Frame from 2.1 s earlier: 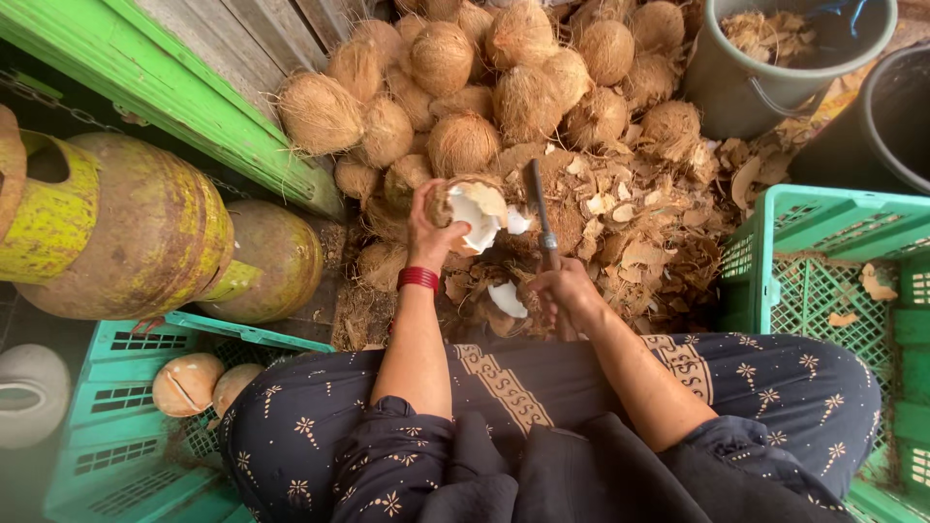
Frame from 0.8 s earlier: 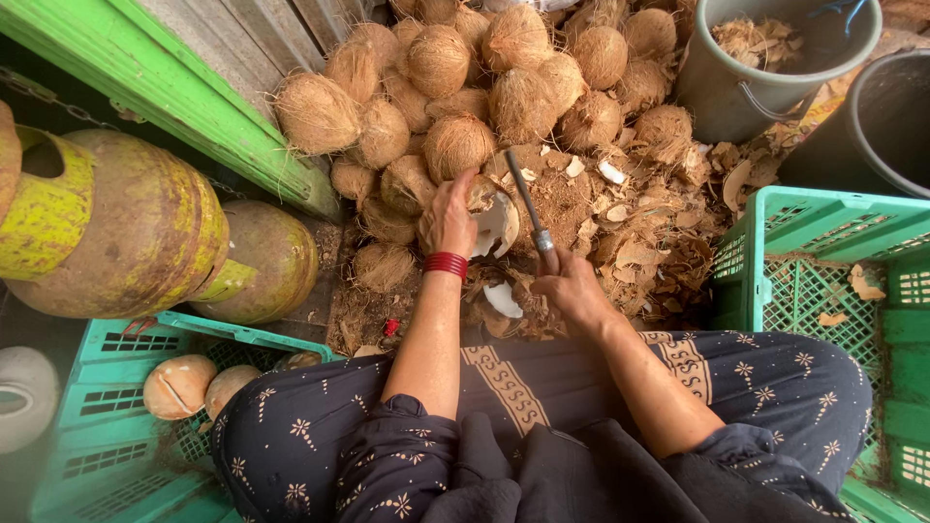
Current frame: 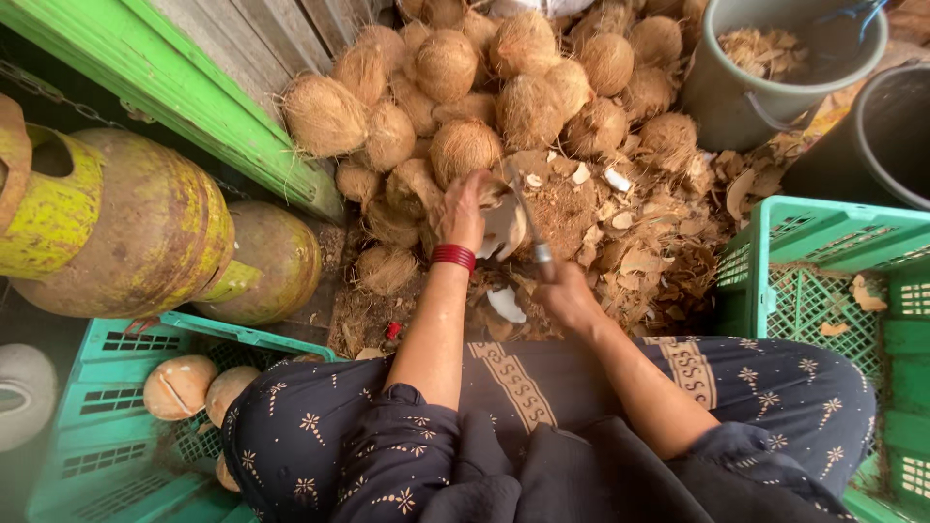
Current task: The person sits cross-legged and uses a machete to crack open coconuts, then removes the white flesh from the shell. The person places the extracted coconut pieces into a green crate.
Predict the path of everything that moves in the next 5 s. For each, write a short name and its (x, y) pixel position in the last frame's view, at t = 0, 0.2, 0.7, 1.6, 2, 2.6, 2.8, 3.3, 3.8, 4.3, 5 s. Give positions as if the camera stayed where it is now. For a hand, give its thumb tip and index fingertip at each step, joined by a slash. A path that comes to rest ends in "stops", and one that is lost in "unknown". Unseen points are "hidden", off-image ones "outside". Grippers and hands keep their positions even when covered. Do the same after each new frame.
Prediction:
machete with wooden handle: (539, 244) (549, 236) (524, 243) (544, 240) (528, 261) (525, 251) (536, 244) (536, 244) (508, 261) (512, 265) (542, 257)
cracked-open coconut: (490, 218) (480, 217) (475, 229) (471, 223) (459, 234) (452, 236) (453, 241) (449, 249) (440, 237) (448, 243) (464, 245)
left hand: (463, 203)/(477, 171) (456, 207)/(474, 174) (454, 200)/(472, 173) (454, 208)/(476, 176) (443, 217)/(457, 183) (441, 213)/(454, 184) (444, 217)/(458, 190) (437, 223)/(451, 192) (440, 220)/(441, 184) (442, 232)/(460, 198) (473, 228)/(483, 205)
right hand: (538, 292)/(542, 284) (542, 283)/(550, 282) (521, 298)/(533, 287) (535, 288)/(543, 284) (519, 308)/(524, 299) (515, 301)/(521, 295) (517, 297)/(529, 300) (523, 301)/(537, 304) (502, 310)/(515, 303) (505, 305)/(517, 300) (527, 311)/(527, 292)

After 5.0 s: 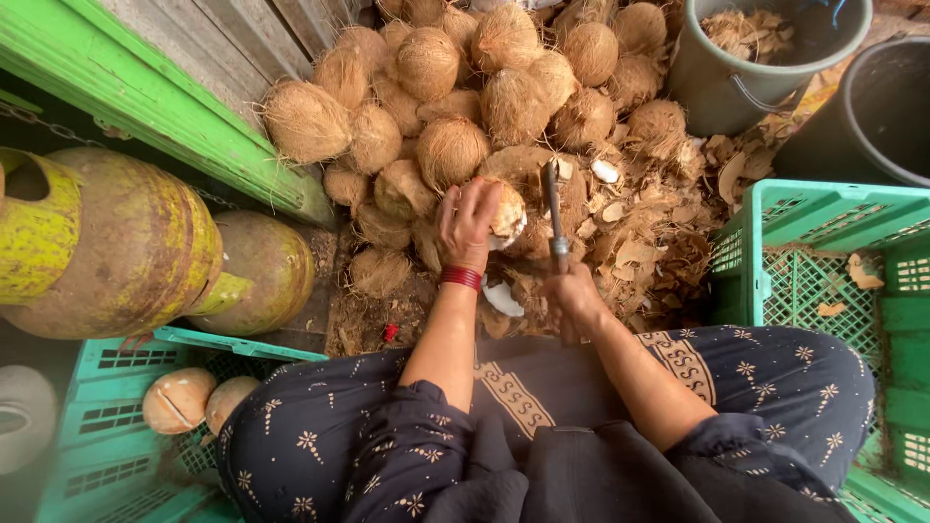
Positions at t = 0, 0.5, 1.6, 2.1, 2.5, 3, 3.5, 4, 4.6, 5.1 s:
machete with wooden handle: (557, 237) (552, 231) (539, 213) (547, 228) (557, 234) (549, 219) (549, 216) (545, 186) (532, 170) (535, 200)
cracked-open coconut: (491, 214) (462, 214) (479, 223) stops
white coconut flesh piece: (503, 299) (503, 299) (503, 299) (490, 318) (479, 315) (493, 322) (520, 358) (432, 305) (321, 326) (186, 353)
tan-skinned coconut flesh piece: hidden (466, 201) (492, 218) stops
left hand: (484, 211)/(494, 186) (441, 220)/(408, 197) (459, 263)/(451, 264) (487, 316)/(475, 308) (479, 316)/(464, 313) (491, 323)/(478, 307) (516, 357)/(494, 335) (435, 301)/(428, 282) (275, 265)/(254, 243) (515, 217)/(463, 163)
right hand: (542, 292)/(542, 273) (545, 278)/(551, 276) (554, 269)/(519, 217) (555, 294)/(535, 231) (570, 307)/(552, 239) (561, 290)/(540, 226) (561, 295)/(543, 226) (547, 241)/(545, 181) (535, 231)/(535, 170) (544, 258)/(549, 195)

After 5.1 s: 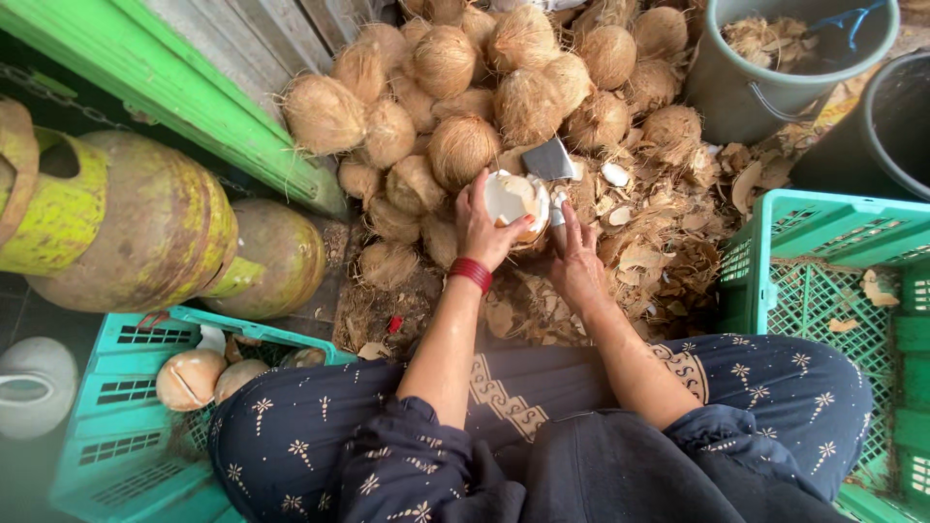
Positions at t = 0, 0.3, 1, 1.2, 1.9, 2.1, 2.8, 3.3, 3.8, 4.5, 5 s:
machete with wooden handle: (555, 203) (553, 205) (546, 191) (547, 187) (562, 214) (545, 226) (544, 237) (536, 237) (543, 240) (538, 245) (550, 244)
cracked-open coconut: (513, 208) (513, 208) (513, 208) (513, 208) (493, 204) (495, 213) (483, 211) (470, 215) (477, 216) (469, 214) (485, 225)
tan-skinned coconut flesh piece: (517, 193) (507, 199) (186, 297) (180, 405) stops
left hand: (534, 220)/(484, 165) (518, 204)/(480, 195) (199, 270)/(210, 281) (248, 225)/(219, 254) (512, 247)/(459, 178) (515, 256)/(458, 167) (518, 240)/(444, 170) (508, 237)/(428, 172) (495, 234)/(448, 174) (460, 237)/(433, 203) (467, 230)/(448, 202)
right hand: (562, 262)/(569, 199) (562, 266)/(541, 213) (561, 250)/(532, 199) (561, 251)/(551, 191) (554, 263)/(559, 240) (541, 274)/(543, 253) (545, 290)/(550, 273) (534, 289)/(536, 271) (540, 287)/(545, 273) (535, 287)/(535, 271) (544, 295)/(548, 287)

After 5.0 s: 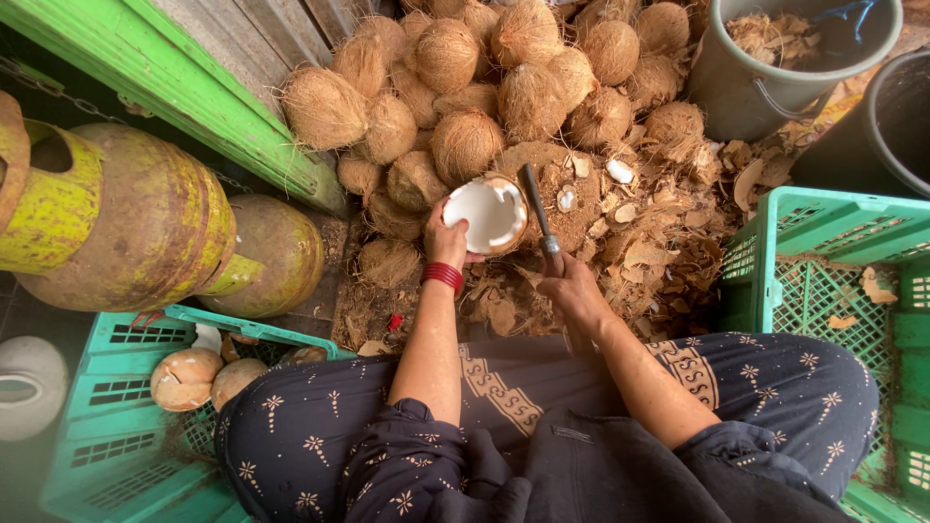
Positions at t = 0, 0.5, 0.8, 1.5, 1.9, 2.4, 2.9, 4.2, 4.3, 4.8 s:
machete with wooden handle: (546, 237) (533, 247) (536, 248) (555, 232) (540, 232) (550, 237) (550, 225) (570, 215) (581, 217) (567, 215)
cracked-open coconut: (485, 215) (457, 207) (466, 202) (490, 209) stops
left hand: (464, 223)/(444, 195) (474, 217)/(412, 175) (502, 239)/(446, 166) (519, 248)/(489, 174) (520, 254)/(491, 176) (516, 241)/(488, 183) (523, 232)/(466, 174) (520, 244)/(466, 182) (524, 243)/(470, 181) (524, 238)/(461, 181)
right hand: (541, 287)/(544, 280) (533, 299)/(538, 291) (532, 298)/(536, 287) (552, 276)/(550, 268) (532, 291)/(546, 282) (542, 289)/(550, 281) (548, 282)/(559, 280) (558, 272)/(568, 271) (548, 271)/(560, 269) (544, 266)/(549, 271)

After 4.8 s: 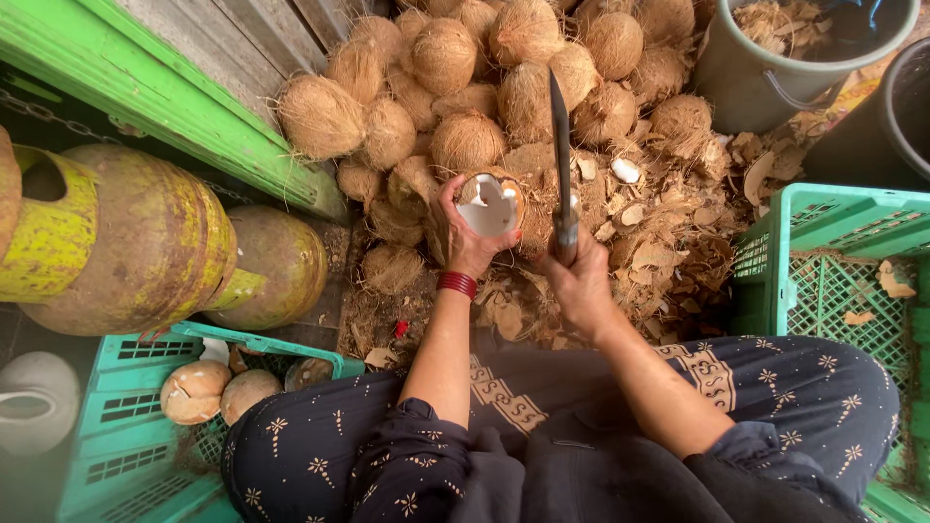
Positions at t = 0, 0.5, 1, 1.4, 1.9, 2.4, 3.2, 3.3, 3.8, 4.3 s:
machete with wooden handle: (565, 206) (564, 210) (548, 219) (550, 222) (546, 227) (541, 239) (553, 239) (556, 240) (553, 242) (584, 219)
left hand: (524, 231)/(458, 176) (526, 229)/(457, 182) (531, 230)/(461, 183) (526, 228)/(451, 183) (528, 225)/(463, 175) (522, 230)/(445, 183) (473, 223)/(467, 187) (471, 227)/(466, 191) (468, 220)/(464, 186) (465, 228)/(462, 187)
right hand: (543, 259)/(549, 264) (543, 262)/(552, 264) (540, 270)/(551, 267) (542, 280)/(552, 272) (540, 283)/(549, 273) (534, 289)/(542, 288) (538, 286)/(547, 285) (539, 294)/(541, 288) (546, 291)/(547, 286) (560, 276)/(575, 284)

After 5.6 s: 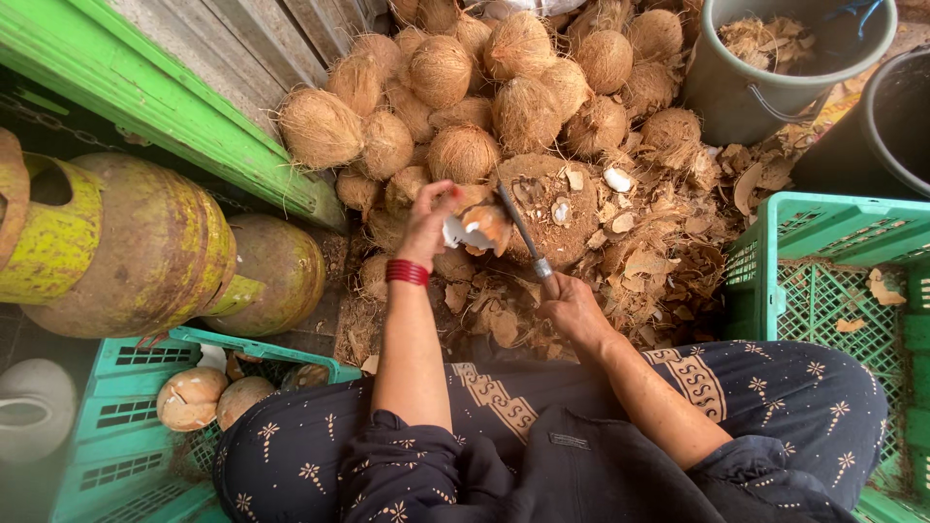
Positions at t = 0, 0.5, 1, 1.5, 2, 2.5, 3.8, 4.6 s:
machete with wooden handle: (536, 259) (550, 241) (553, 246) (561, 240) (565, 238) (530, 248) (552, 238) (541, 245)
cracked-open coconut: (477, 224) (496, 208) (501, 204) (505, 204) (511, 203) (474, 196) (487, 204) (494, 216)
left hand: (459, 198)/(446, 187) (513, 202)/(495, 166) (526, 200)/(509, 168) (527, 203)/(509, 169) (527, 205)/(510, 167) (500, 219)/(472, 169) (508, 227)/(483, 174) (510, 230)/(488, 179)
right hand: (540, 313)/(553, 302) (547, 297)/(557, 290) (549, 294)/(556, 291) (542, 288)/(548, 284) (547, 296)/(546, 283) (533, 289)/(543, 282) (549, 292)/(552, 285) (538, 289)/(543, 285)

